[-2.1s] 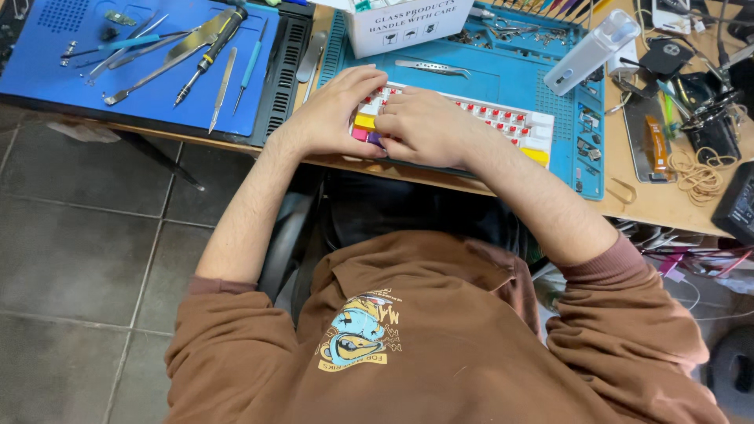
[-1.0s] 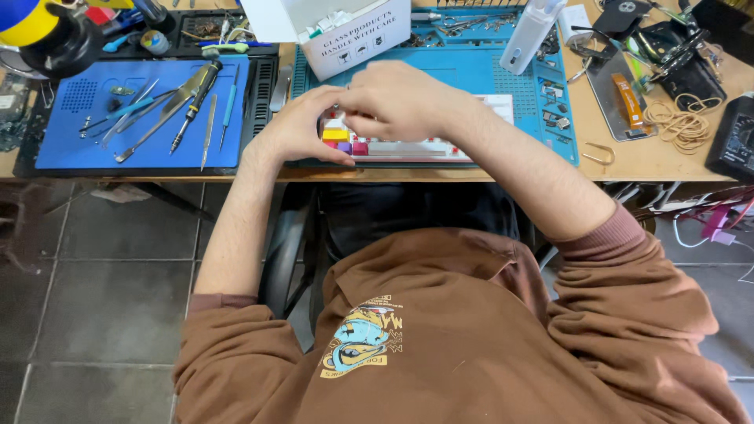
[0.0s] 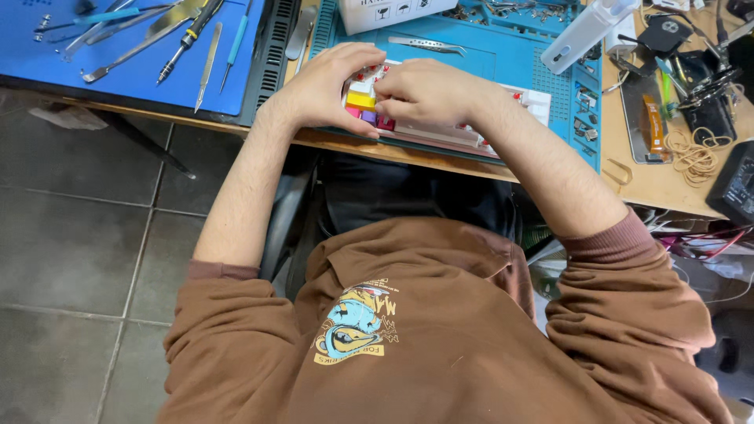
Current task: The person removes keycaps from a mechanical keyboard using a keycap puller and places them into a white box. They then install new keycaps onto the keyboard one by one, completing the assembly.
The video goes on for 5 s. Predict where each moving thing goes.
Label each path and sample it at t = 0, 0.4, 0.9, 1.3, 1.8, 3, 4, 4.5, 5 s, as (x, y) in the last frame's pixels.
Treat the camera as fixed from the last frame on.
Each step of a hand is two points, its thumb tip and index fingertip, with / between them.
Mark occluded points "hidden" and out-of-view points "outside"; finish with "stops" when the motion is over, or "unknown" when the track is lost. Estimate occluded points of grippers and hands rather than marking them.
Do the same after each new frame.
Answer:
small pale keycap puller: hidden hidden hidden hidden (375, 123) (393, 58) (480, 56) (433, 96) hidden
pink keycap: (385, 121) (385, 121) (385, 121) hidden hidden (387, 57) (417, 26) hidden hidden
left hand: (374, 141)/(385, 61) (375, 140)/(385, 61) (374, 141)/(385, 61) (373, 136)/(385, 61) (370, 133)/(385, 61) (376, 139)/(389, 60) (418, 30)/(424, 25) outside (375, 142)/(366, 54)
right hand: (378, 109)/(399, 116) (380, 112)/(401, 115) (379, 116)/(400, 119) (372, 122)/(389, 117) (372, 124)/(390, 118) (396, 50)/(422, 55) (479, 60)/(464, 93) (434, 95)/(448, 113) (360, 81)/(381, 81)

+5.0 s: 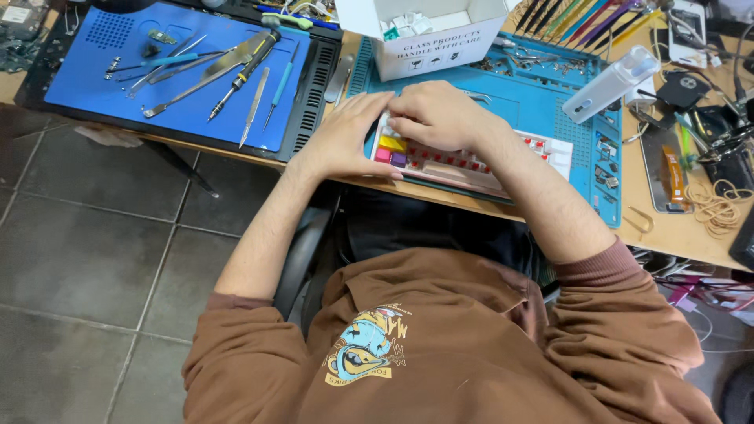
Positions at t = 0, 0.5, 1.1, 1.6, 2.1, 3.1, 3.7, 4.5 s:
small pale keycap puller: hidden hidden (402, 64) (450, 100) (472, 105) hidden hidden (435, 110)
wide white keycap: (390, 131) (391, 107) (392, 67) (439, 103) (430, 27) hidden hidden hidden
wide yellow keycap: (392, 144) (392, 144) (392, 144) (392, 144) (392, 144) (392, 144) (405, 129) (426, 106)
left hand: (403, 179)/(398, 99) (402, 179)/(397, 100) (400, 178)/(394, 96) (444, 116)/(451, 89) (436, 37)/(435, 2) (395, 177)/(397, 98) (396, 177)/(397, 97) (437, 124)/(441, 86)
right hand: (392, 124)/(411, 124) (386, 133)/(404, 134) (408, 65)/(433, 71) (458, 90)/(462, 126) (482, 100)/(480, 133) (385, 136)/(406, 139) (379, 147)/(401, 146) (452, 99)/(460, 140)

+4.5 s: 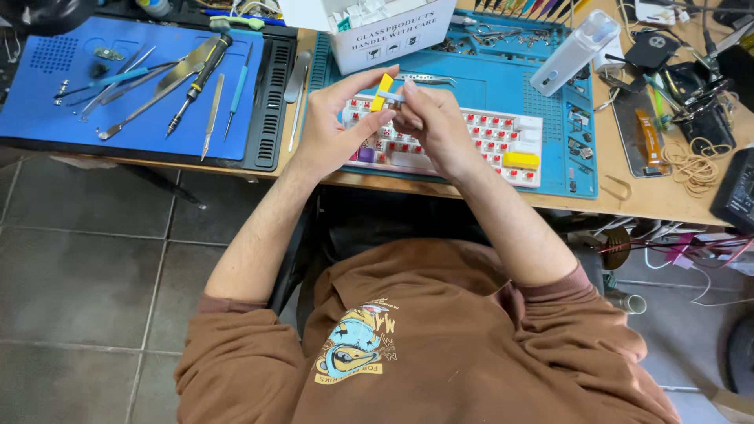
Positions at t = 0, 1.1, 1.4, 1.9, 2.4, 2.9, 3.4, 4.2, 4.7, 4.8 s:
small pale keycap puller: (392, 97) (416, 140) (368, 144) hidden hidden hidden hidden hidden hidden hidden
wide yellow keycap: (382, 93) (360, 30) (355, 13) (355, 13) (355, 13) (355, 13) (355, 13) (355, 13) (355, 13) hidden
left hand: (394, 111)/(394, 71) (370, 21)/(381, 0) (366, 179)/(361, 88) (367, 172)/(359, 89) (369, 171)/(358, 87) (365, 167)/(360, 89) (364, 164)/(362, 94) (365, 176)/(362, 95) (366, 169)/(362, 93) (365, 168)/(362, 93)
right hand: (408, 83)/(422, 125) (417, 137)/(442, 149) (363, 137)/(393, 144) (353, 150)/(376, 146) (354, 147)/(379, 147) (353, 152)/(371, 151) (350, 154)/(369, 152) (354, 128)/(378, 143) (353, 144)/(377, 149) (352, 147)/(375, 145)

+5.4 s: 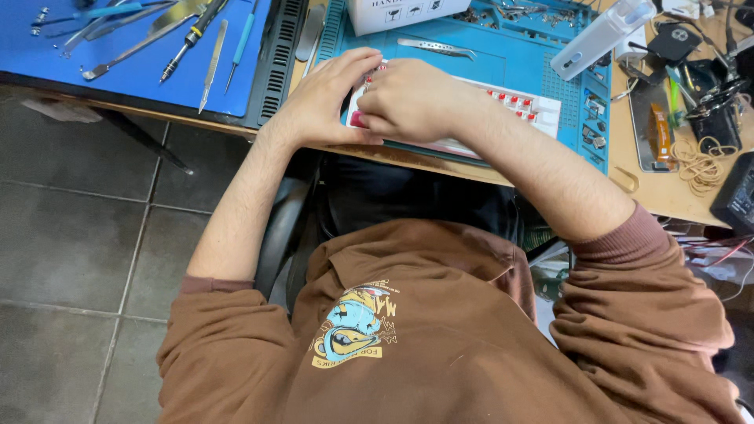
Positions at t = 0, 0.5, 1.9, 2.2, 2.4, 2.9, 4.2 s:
small pale keycap puller: hidden (372, 118) hidden hidden hidden hidden (458, 62)
purple keycap: (373, 125) (373, 125) (373, 125) hidden hidden hidden (448, 60)
left hand: (374, 139)/(380, 60) (380, 144)/(380, 59) (379, 145)/(381, 59) (378, 143)/(381, 61) (379, 143)/(380, 60) (384, 144)/(384, 54) (451, 68)/(465, 35)
right hand: (362, 124)/(382, 121) (369, 113)/(397, 118) stops

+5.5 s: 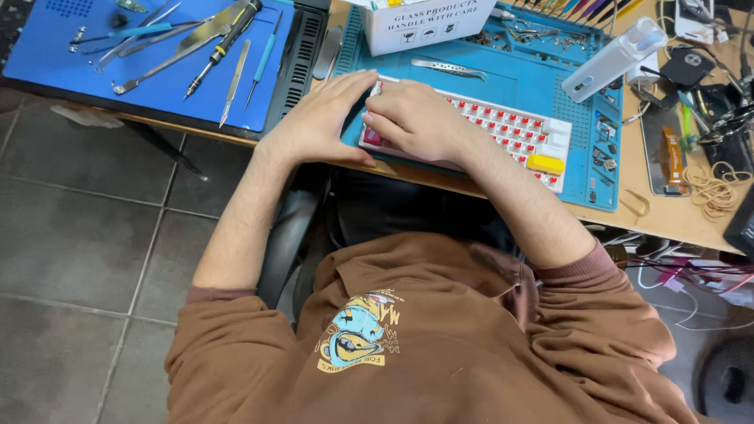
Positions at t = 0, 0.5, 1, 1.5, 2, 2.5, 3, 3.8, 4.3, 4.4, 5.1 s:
small pale keycap puller: (366, 121) hidden hidden hidden hidden (387, 52) (453, 110) (604, 135) (555, 128) (553, 125) (587, 69)
pink keycap: (372, 137) (372, 137) hidden hidden hidden (378, 43) (445, 103) outside outside stops
white keycap: (560, 127) (560, 127) (560, 127) (560, 127) (560, 127) (560, 127) (560, 127) (560, 127) (569, 106) (571, 101) (587, 64)
left hand: (373, 168)/(376, 75) (381, 162)/(383, 76) (379, 156)/(381, 76) (381, 157)/(383, 73) (376, 152)/(383, 72) (382, 162)/(382, 72) (452, 108)/(460, 100) outside (506, 189)/(526, 101) (499, 194)/(522, 105) (505, 190)/(518, 112)
right hand: (364, 117)/(390, 127) (362, 124)/(389, 128) (359, 131)/(386, 134) (358, 133)/(385, 133) (355, 136)/(383, 135) (394, 39)/(385, 58) (464, 110)/(440, 155) (610, 124)/(635, 160) (556, 122)/(577, 127) (552, 124)/(573, 128) (580, 75)/(610, 85)

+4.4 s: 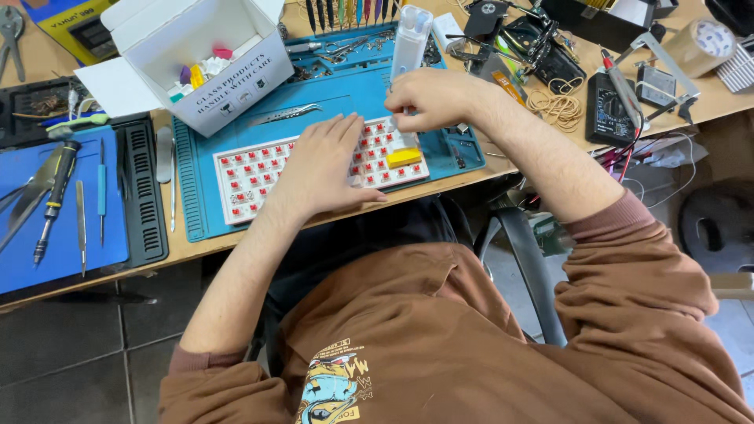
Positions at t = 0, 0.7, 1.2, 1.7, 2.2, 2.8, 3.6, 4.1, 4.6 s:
small pale keycap puller: (399, 121) (388, 70) (393, 142) (391, 155) (421, 124) (407, 132) (409, 83) (380, 154) (425, 112)
white keycap: (395, 99) (383, 68) (382, 150) (381, 156) (249, 68) hidden hidden hidden hidden
white keycap: (404, 134) (404, 134) (404, 134) (404, 134) (404, 134) (401, 116) (396, 82) (369, 151) (250, 72)
left hand: (385, 202)/(362, 118) (388, 196)/(362, 126) (393, 168)/(380, 126) (385, 167)/(378, 154) (261, 80)/(250, 74) (372, 188)/(353, 130) (376, 178)/(358, 119) (371, 160)/(371, 142) (258, 83)/(256, 83)
right hand: (398, 121)/(416, 116) (384, 77)/(414, 74) (401, 122)/(419, 161) (407, 148)/(387, 183) (426, 118)/(440, 145) (408, 130)/(420, 129) (421, 72)/(407, 100) (394, 146)/(401, 185) (431, 108)/(438, 134)

